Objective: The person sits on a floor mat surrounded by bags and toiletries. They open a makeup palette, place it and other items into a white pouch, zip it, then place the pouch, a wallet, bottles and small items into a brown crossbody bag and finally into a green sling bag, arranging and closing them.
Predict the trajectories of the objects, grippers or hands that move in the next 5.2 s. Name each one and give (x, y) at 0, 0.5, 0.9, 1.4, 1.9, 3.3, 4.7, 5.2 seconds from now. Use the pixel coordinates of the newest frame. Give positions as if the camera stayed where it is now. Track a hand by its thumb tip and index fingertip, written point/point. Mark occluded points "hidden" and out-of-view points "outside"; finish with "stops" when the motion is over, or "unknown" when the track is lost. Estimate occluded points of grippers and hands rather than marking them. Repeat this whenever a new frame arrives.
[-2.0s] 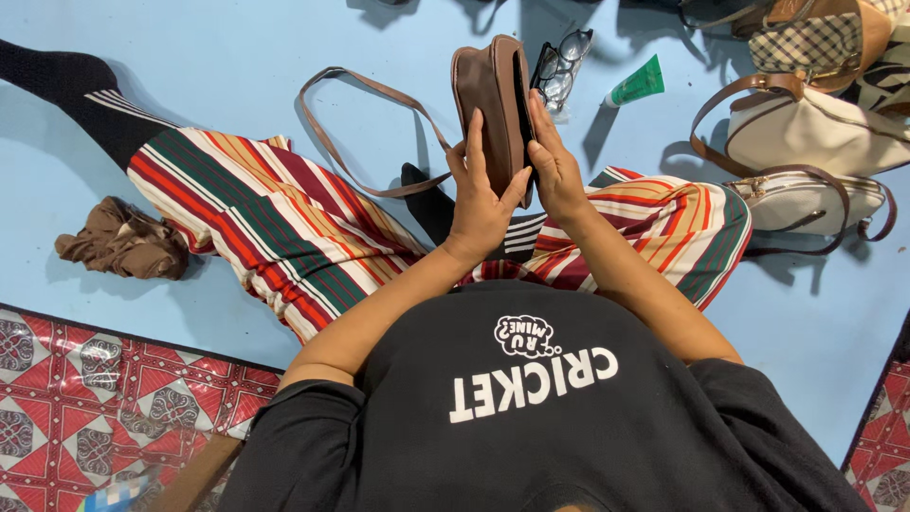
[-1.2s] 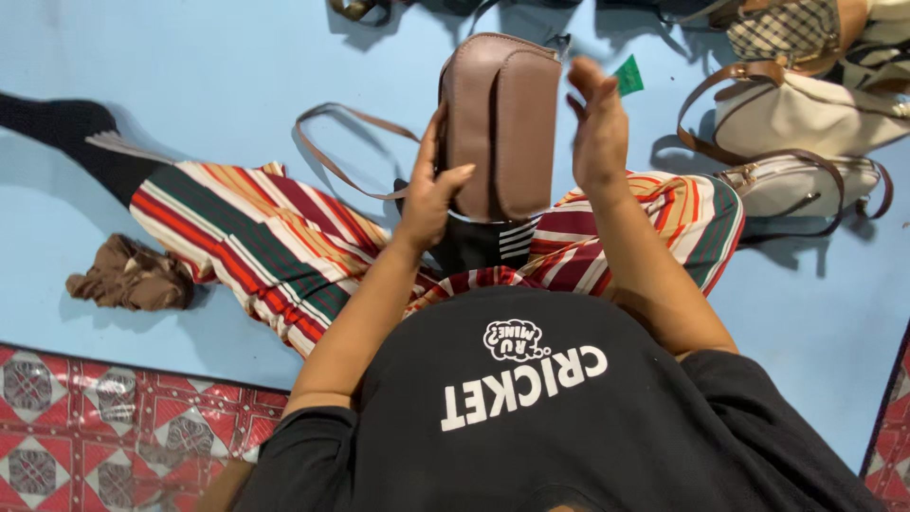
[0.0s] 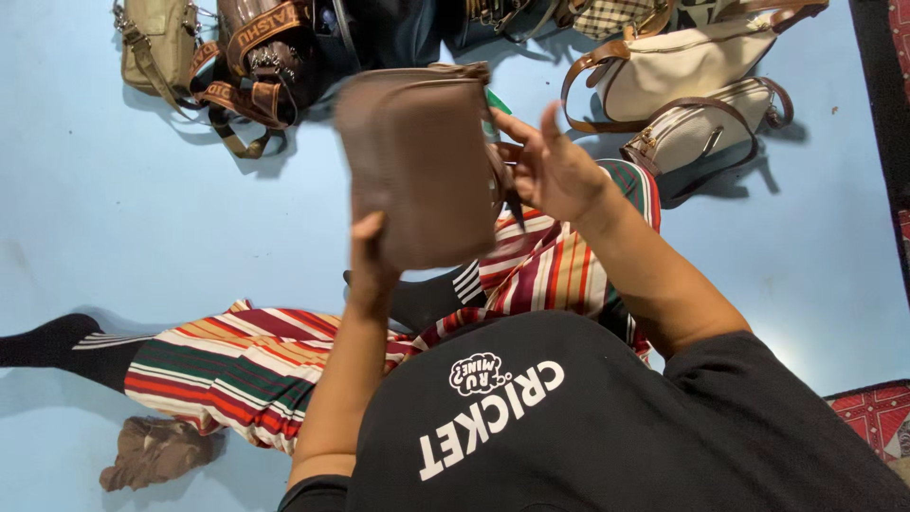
brown leather crossbody bag: (419, 168) (481, 88) (519, 39) (537, 30) (527, 39) stops
olive green sling bag: (156, 43) (156, 43) (156, 43) (156, 43) (156, 43) (82, 20) (44, 177) (30, 255)
shiny brown bag with lettered strap: (263, 54) (263, 54) (263, 54) (263, 54) (263, 54) (263, 54) (186, 28) (234, 30)
left hand: (376, 221)/(382, 179) (477, 204)/(468, 167) (473, 236)/(475, 215) (470, 233)/(472, 213) (440, 219)/(439, 201) (115, 63)/(95, 69) (127, 227)/(102, 217) (121, 291)/(105, 289)

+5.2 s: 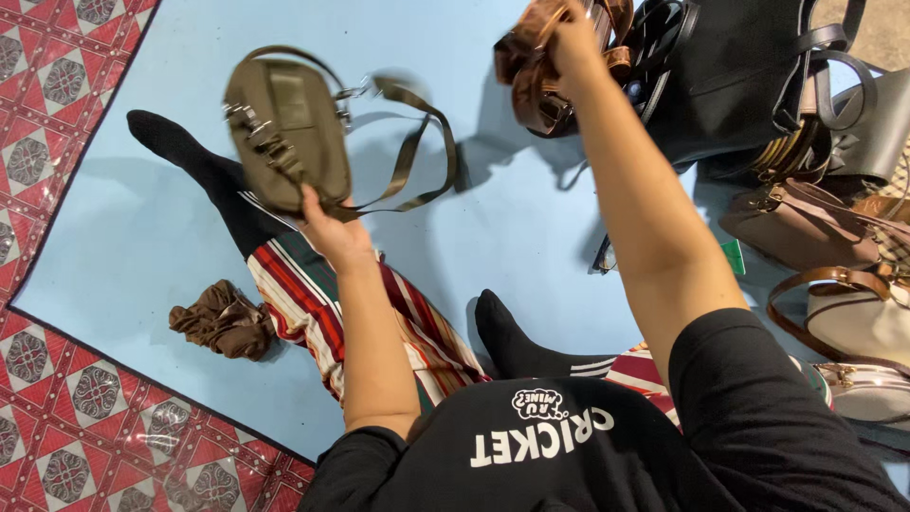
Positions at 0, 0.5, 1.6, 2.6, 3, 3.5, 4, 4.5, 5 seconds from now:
olive green sling bag: (289, 131) (423, 178) (554, 284) (567, 284) (553, 303) (564, 291) (567, 300) (580, 299) (572, 301)
green tube: (732, 257) (732, 257) (732, 257) (732, 257) (732, 257) (732, 257) (732, 257) (701, 229) (618, 285)
shiny brown bag with lettered strap: (557, 64) (562, 167) stops
left hand: (305, 194)/(291, 182) (407, 230)/(409, 207) (552, 295)/(549, 274) (555, 285)/(551, 274) (554, 280)/(549, 276) (556, 268)/(551, 263) (558, 273)/(552, 263) (570, 284)/(569, 270) (570, 277)/(567, 267)
right hand: (548, 21)/(544, 11) (526, 106)/(526, 77) (601, 291)/(591, 272) (588, 263)/(588, 255) (568, 294)/(567, 287) (526, 342)/(520, 335) (577, 343)/(573, 326) (697, 228)/(721, 200) (627, 288)/(621, 271)

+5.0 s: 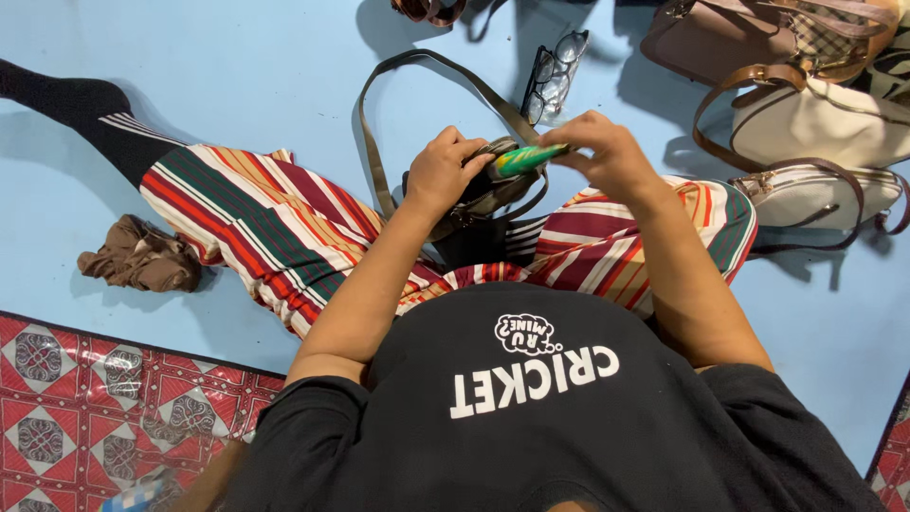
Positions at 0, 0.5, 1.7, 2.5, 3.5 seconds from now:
olive green sling bag: (486, 188) (476, 191) (481, 178) (467, 183) (464, 184)
green tube: (526, 159) hidden (491, 162) hidden hidden
eyeglasses in clear plastic sleeve: (562, 71) (562, 71) (571, 25) (482, 184) hidden
left hand: (489, 159)/(485, 148) (489, 157)/(486, 145) (463, 160)/(461, 149) (468, 158)/(467, 155) (469, 154)/(469, 156)
right hand: (551, 161)/(541, 141) (505, 189)/(507, 181) (567, 56)/(570, 55) (514, 178)/(491, 163) (475, 193)/(475, 190)

